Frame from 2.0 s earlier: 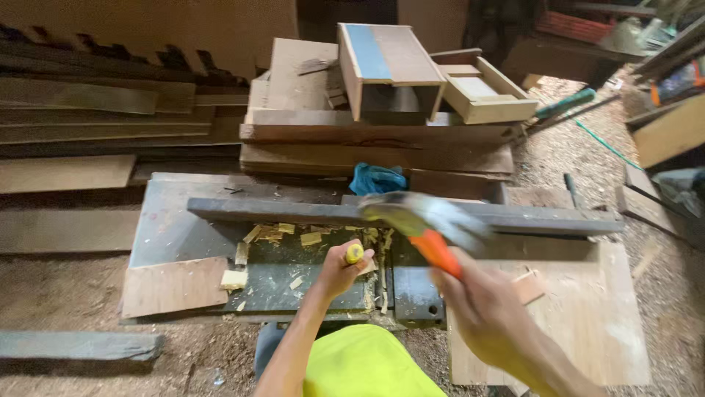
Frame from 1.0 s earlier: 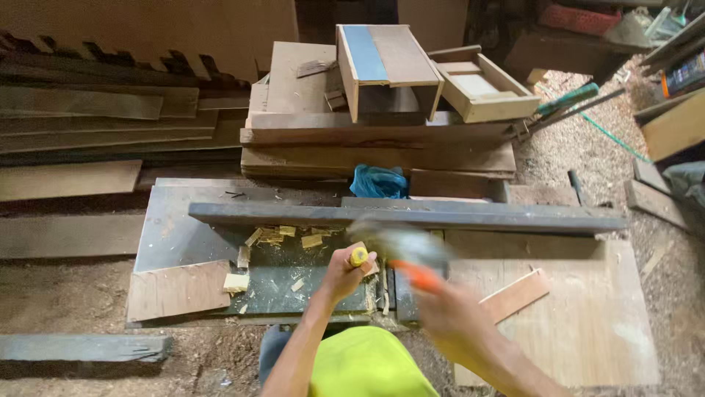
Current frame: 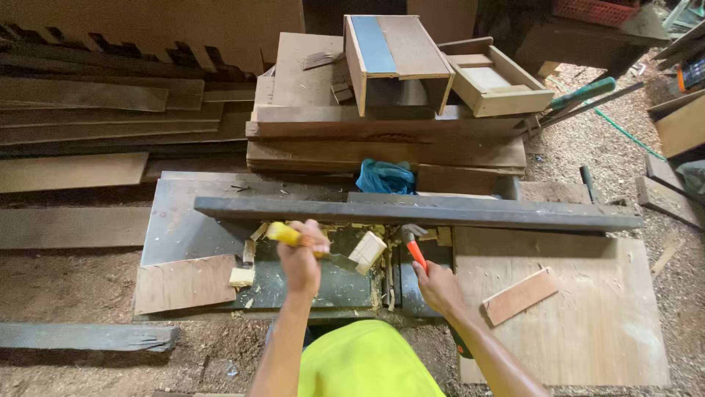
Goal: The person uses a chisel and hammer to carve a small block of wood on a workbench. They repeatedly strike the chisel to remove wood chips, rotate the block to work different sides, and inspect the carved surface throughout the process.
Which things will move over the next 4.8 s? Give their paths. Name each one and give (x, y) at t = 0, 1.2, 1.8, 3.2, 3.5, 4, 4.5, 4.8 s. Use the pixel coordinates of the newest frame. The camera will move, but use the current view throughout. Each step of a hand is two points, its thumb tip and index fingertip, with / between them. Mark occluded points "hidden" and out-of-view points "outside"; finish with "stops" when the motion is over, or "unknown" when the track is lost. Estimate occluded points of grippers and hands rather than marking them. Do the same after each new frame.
chisel with yellow handle: (308, 247) (279, 294) (224, 302) (323, 295) (326, 309) (285, 294) (319, 307) (327, 309)
small pale notched wood block: (367, 251) (360, 257) (365, 245) (379, 271) (376, 274) (381, 295) (378, 286) (376, 277)
left hand: (312, 225)/(313, 242) (314, 266)/(302, 287) (224, 286)/(222, 316) (373, 287)/(372, 259) (369, 288)/(361, 270) (323, 257)/(317, 244) (372, 292)/(362, 259) (364, 294)/(365, 266)
right hand: (417, 264)/(424, 276) (367, 269)/(361, 233) (350, 261)/(358, 233) (363, 302)/(353, 305) (355, 308)/(354, 318) (376, 328)/(357, 328) (372, 320)/(354, 315) (368, 310)/(348, 311)

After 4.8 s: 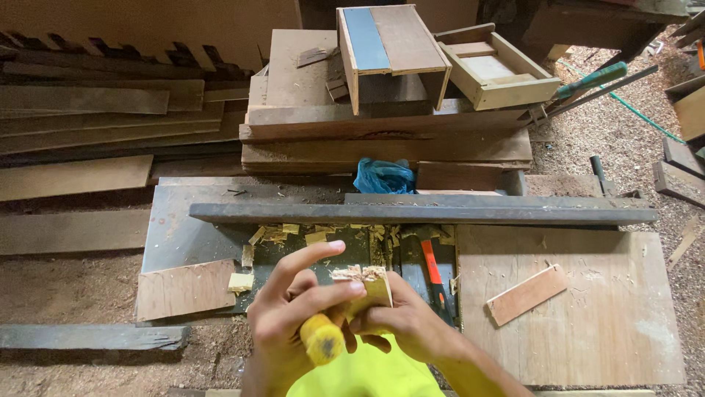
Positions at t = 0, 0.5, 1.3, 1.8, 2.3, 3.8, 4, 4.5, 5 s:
chisel with yellow handle: (314, 325) (292, 310) (300, 308) (301, 329) (303, 301) (253, 282) (312, 258) (337, 258) (345, 268)
small pale notched wood block: (367, 289) (366, 307) (369, 309) (355, 361) (372, 355) (351, 269) (352, 279) (359, 269) (364, 267)
left hand: (354, 307)/(352, 280) (352, 301)/(345, 279) (348, 312)/(361, 283) (318, 383)/(346, 338) (308, 332)/(324, 306) (296, 268)/(300, 256) (341, 262)/(338, 262) (348, 259)/(349, 259) (356, 271)/(354, 268)
right hand: (361, 322)/(341, 323) (368, 341)/(347, 337) (371, 346)/(348, 337) (378, 388)/(338, 361) outside/(356, 393) (353, 282)/(356, 273) (350, 283)/(354, 264) (357, 277)/(370, 261) (360, 276)/(372, 262)

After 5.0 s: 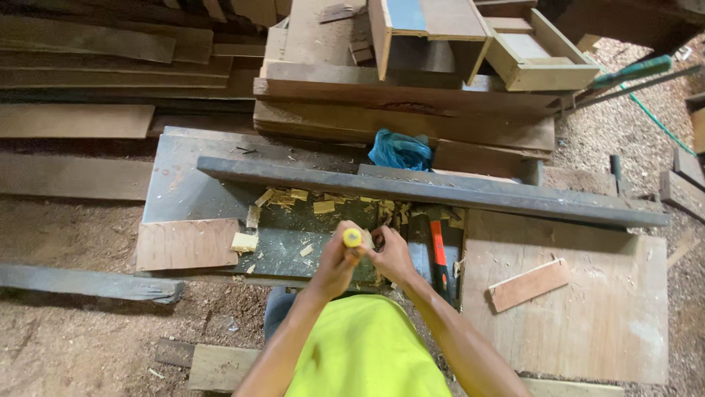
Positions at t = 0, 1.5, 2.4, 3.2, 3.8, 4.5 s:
chisel with yellow handle: (352, 240) (339, 242) (341, 232) (324, 231) (267, 210) (273, 206)
small pale notched wood block: (367, 241) (363, 239) (364, 242) (357, 243) (364, 197) (335, 191)
left hand: (365, 245)/(362, 241) (352, 246)/(349, 240) (364, 222)/(354, 238) (347, 217)/(341, 236) (294, 197)/(292, 207) (319, 201)/(313, 187)
right hand: (362, 250)/(375, 238) (361, 248)/(374, 237) (360, 248)/(374, 239) (361, 249)/(374, 236) (363, 218)/(378, 191) (327, 218)/(356, 179)

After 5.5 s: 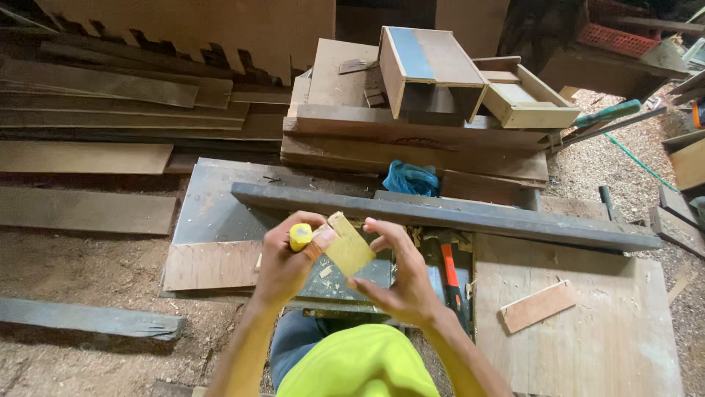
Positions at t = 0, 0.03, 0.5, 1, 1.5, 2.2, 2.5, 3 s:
chisel with yellow handle: (300, 239) (300, 241) (307, 250) (310, 241) (319, 250) (367, 233) (368, 230) (369, 228)
small pale notched wood block: (346, 246) (346, 249) (351, 257) (347, 262) (355, 267) (407, 238) (408, 233) (408, 232)
left hand: (328, 234)/(327, 229) (329, 236)/(328, 231) (339, 245)/(339, 241) (343, 240)/(345, 235) (350, 257)/(356, 250) (403, 235)/(408, 231) (405, 234)/(410, 224) (405, 232)/(411, 223)
right hand: (350, 285)/(370, 223) (349, 288)/(368, 225) (346, 297)/(358, 237) (337, 279)/(349, 240) (343, 283)/(357, 254) (402, 246)/(406, 225) (404, 242)/(407, 221) (414, 235)/(408, 220)

